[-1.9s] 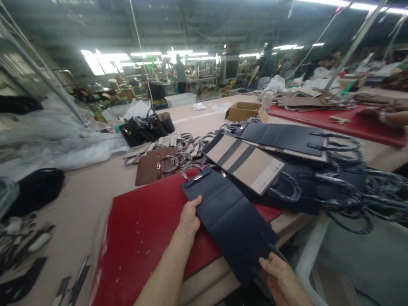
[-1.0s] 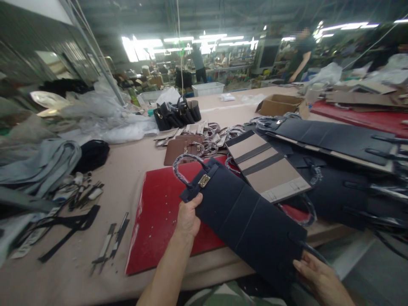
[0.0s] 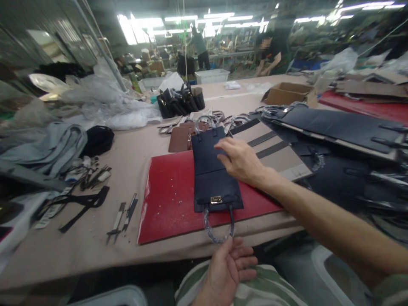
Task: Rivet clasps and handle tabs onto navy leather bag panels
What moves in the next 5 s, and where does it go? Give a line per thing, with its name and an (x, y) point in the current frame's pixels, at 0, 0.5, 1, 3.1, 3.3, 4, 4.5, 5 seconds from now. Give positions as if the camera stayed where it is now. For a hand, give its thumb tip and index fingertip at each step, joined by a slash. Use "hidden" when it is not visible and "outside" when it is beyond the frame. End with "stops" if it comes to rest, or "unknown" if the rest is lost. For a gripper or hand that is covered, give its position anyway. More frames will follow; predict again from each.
navy leather bag panel with gold clasp: (215, 172) (215, 177) (215, 177) (215, 177) (215, 177) (215, 177) (220, 181) (219, 180)
two-pronged metal punch: (117, 221) (117, 221) (117, 221) (117, 212) (115, 208) (188, 198) (195, 193) (190, 191)
left hand: (231, 237)/(241, 241) (222, 237)/(224, 221) (224, 236)/(224, 234) (120, 222)/(115, 222) (122, 211)/(115, 215) (198, 204)/(196, 199) (204, 198)/(203, 196) (198, 194)/(197, 193)
right hand: (218, 155)/(213, 149) (255, 192)/(255, 187) (262, 182)/(263, 182) (241, 213)/(239, 203) (244, 216)/(242, 205) (246, 227)/(243, 227) (236, 218)/(219, 210) (216, 215)/(219, 211)

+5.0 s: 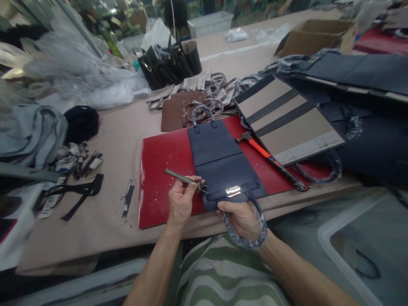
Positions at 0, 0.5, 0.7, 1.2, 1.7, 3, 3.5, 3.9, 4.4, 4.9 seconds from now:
navy leather bag panel with gold clasp: (221, 162) (216, 160) (216, 160) (215, 162) (214, 161) hidden (215, 164) (212, 156) stops
two-pronged metal punch: (185, 178) (181, 180) (180, 179) (180, 180) (176, 183) (185, 185) (183, 188) (185, 176) (201, 185) (203, 188)
left hand: (196, 181)/(195, 179) (194, 186)/(194, 183) (193, 185)/(194, 183) (191, 183)/(192, 182) (189, 189)/(190, 186) (197, 187)/(198, 186) (199, 194)/(199, 190) (196, 182)/(199, 179) (204, 190)/(207, 185) (205, 191)/(207, 188)
right hand: (218, 203)/(221, 197) (215, 202)/(212, 184) (214, 201)/(212, 182) (206, 203)/(206, 203) (204, 206)/(204, 202) unknown

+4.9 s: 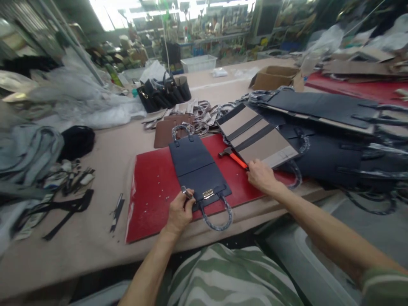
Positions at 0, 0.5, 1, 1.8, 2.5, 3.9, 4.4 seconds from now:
claw hammer with orange and black handle: (244, 165) (236, 175) (242, 171) (241, 175) (230, 188) (236, 176) (236, 176)
two-pronged metal punch: (187, 194) (189, 191) (189, 193) (190, 191) (192, 191) (179, 195) (194, 177)
beige-lined bag panel with dark stripes: (256, 138) (249, 143) (233, 148) (246, 141) stops
left hand: (191, 199)/(193, 195) (192, 199)/(194, 194) (192, 198)/(194, 193) (192, 198)/(194, 195) (193, 198)/(195, 195) (186, 198)/(188, 194) (203, 181)/(205, 179)
right hand: (243, 172)/(244, 169) (228, 171)/(231, 176) (232, 170)/(239, 179) (237, 175)/(241, 183) (229, 189)/(236, 192) (217, 192)/(220, 187) (214, 197)/(216, 197)

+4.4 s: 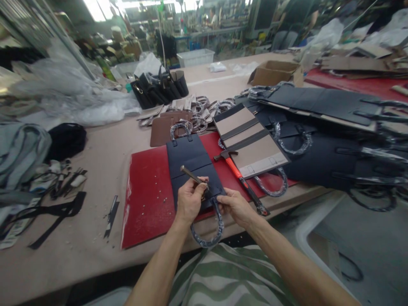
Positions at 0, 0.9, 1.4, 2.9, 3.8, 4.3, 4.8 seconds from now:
two-pronged metal punch: (194, 178) (193, 179) (195, 178) (198, 178) (199, 179) (212, 187) (216, 190)
left hand: (204, 183)/(205, 179) (202, 184)/(203, 182) (204, 184)/(206, 182) (207, 185)/(209, 182) (207, 186)/(210, 182) (214, 194)/(218, 189) (217, 196)/(220, 194)
right hand: (215, 199)/(217, 198) (214, 197)/(215, 200) (214, 196)/(215, 199) (217, 201)/(218, 204) (218, 202)/(218, 204) (223, 210)/(224, 214) (239, 183)/(238, 179)

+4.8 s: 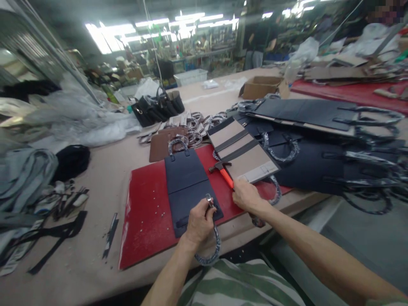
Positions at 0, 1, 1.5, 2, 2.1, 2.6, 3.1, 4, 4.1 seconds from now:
claw hammer with orange and black handle: (233, 185) (253, 200) (241, 193) (234, 188) stops
two-pronged metal punch: (210, 201) (210, 203) (201, 199) (191, 195) (173, 188) (142, 206) (137, 212) stops
right hand: (233, 193)/(232, 188) (250, 206)/(257, 213) unknown

